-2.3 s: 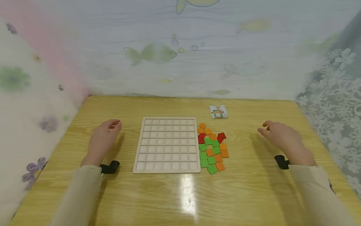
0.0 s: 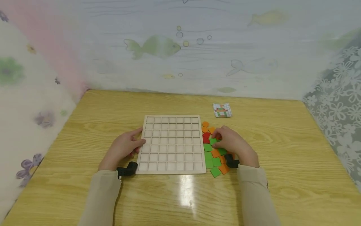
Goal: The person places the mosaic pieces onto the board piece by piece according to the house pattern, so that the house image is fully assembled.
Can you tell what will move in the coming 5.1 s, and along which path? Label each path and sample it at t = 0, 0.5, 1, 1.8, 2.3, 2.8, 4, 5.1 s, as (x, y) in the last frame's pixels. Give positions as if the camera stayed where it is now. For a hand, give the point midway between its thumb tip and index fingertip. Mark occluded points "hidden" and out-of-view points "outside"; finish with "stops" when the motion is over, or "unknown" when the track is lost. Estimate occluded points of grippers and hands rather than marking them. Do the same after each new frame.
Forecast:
green square tile: (213, 141) (214, 139) (213, 132) (184, 142) (169, 149) (160, 155) (152, 165) (154, 166)
right hand: (210, 143) (211, 140) (209, 132) (182, 142) (167, 147) (159, 154) (152, 163) (154, 163)

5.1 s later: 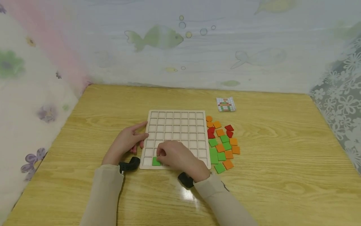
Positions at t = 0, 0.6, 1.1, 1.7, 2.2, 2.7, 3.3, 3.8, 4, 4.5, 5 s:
right hand: (157, 158) (165, 153) (182, 143) (205, 138) (212, 144) (212, 146) (212, 147) (211, 145) (211, 146) (209, 144) (202, 141)

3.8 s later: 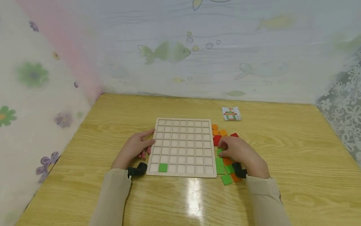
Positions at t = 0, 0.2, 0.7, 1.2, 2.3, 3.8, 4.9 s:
green square tile: (220, 151) (220, 152) (219, 150) (214, 145) (191, 153) (171, 154) (165, 157)
right hand: (217, 152) (217, 153) (215, 151) (208, 147) (190, 152) (170, 154) (164, 156)

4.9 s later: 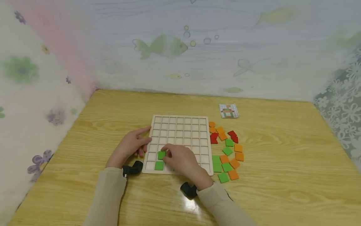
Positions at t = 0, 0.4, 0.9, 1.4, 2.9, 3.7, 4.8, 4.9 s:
right hand: (161, 154) (161, 156) (161, 156) (162, 156) (204, 137) (227, 139) (226, 142) (226, 142)

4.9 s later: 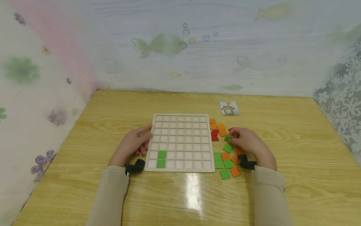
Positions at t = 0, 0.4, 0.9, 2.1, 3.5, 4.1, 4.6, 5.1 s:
green square tile: (228, 137) (222, 138) (209, 135) (193, 136) (175, 140) (166, 143) (163, 145) (163, 145)
right hand: (226, 139) (221, 138) (205, 136) (190, 136) (172, 139) (166, 141) (162, 143) (162, 144)

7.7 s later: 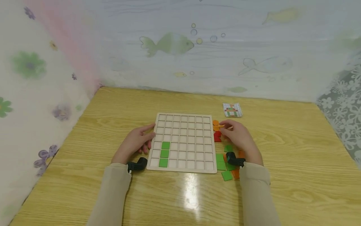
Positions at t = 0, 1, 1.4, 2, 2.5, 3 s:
orange square tile: (222, 127) (223, 129) (224, 130) (225, 130) (224, 126) (212, 129)
right hand: (218, 127) (220, 129) (220, 131) (223, 129) (221, 126) (210, 129)

